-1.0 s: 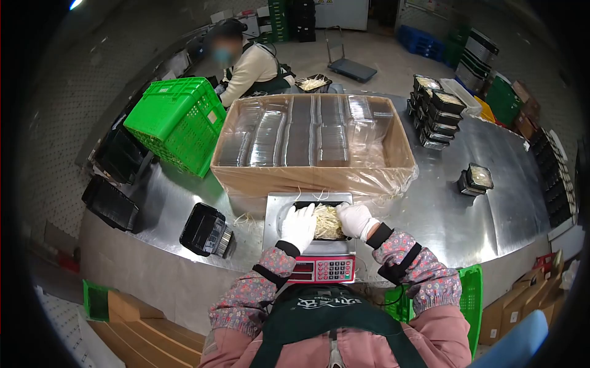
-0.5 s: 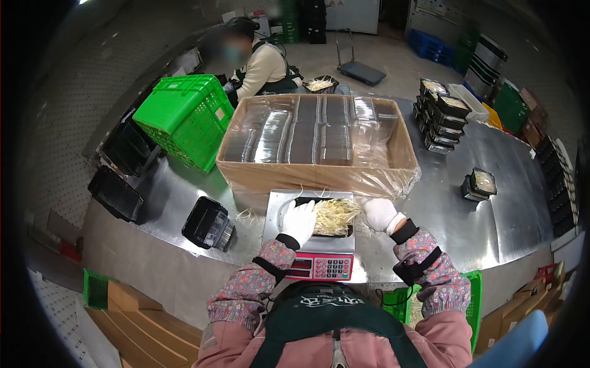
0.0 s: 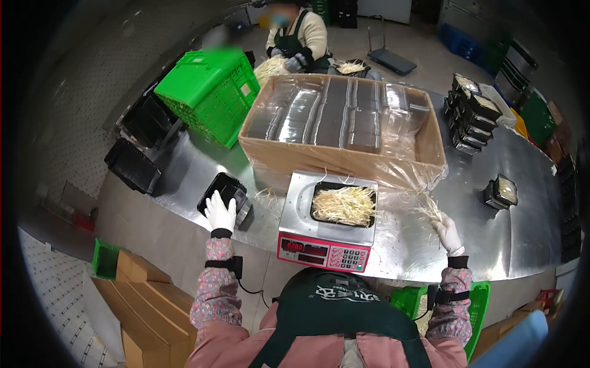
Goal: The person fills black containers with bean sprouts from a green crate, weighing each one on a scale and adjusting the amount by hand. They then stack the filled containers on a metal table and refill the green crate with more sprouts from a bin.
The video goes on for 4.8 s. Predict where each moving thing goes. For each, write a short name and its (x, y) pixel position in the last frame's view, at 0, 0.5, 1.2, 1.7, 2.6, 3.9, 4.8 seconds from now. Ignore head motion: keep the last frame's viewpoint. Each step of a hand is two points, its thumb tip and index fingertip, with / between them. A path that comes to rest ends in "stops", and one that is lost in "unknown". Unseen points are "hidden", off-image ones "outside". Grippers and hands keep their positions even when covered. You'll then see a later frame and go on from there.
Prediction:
black plastic tray: (221, 196) (220, 171) (419, 223) (411, 230) stops
small bunch of bean sprouts: (429, 211) (434, 193) (413, 225) (409, 233) stops
left hand: (232, 200)/(219, 191) (231, 196)/(232, 192) (402, 242)/(415, 233) (320, 199)/(316, 180) (328, 208)/(333, 194) (360, 213)/(360, 195) (293, 194)/(294, 182)
right hand: (432, 222)/(430, 217) (433, 209)/(429, 202) (436, 227)/(439, 211) (375, 218)/(397, 188) (362, 194)/(366, 195) (380, 210)/(382, 210) (412, 197)/(412, 197)

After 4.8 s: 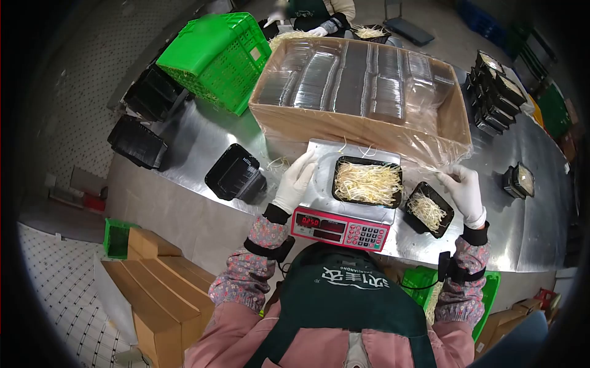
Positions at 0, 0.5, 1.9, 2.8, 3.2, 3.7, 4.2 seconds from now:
black tray full of bean sprouts: (367, 182) (367, 182) (367, 182) (367, 182) (371, 182) (332, 193) (327, 188)
left hand: (312, 167)/(311, 153) (301, 197)/(294, 179) (348, 194)/(335, 155) (374, 184)/(379, 168) (366, 176)/(371, 162) (334, 190)/(340, 177) (328, 185)/(332, 171)
right hand: (441, 177)/(440, 177) (438, 203)/(440, 197) (388, 176)/(389, 170) (431, 184)/(433, 186) (401, 181)/(406, 168) (366, 155)/(367, 143) (395, 184)/(397, 180)

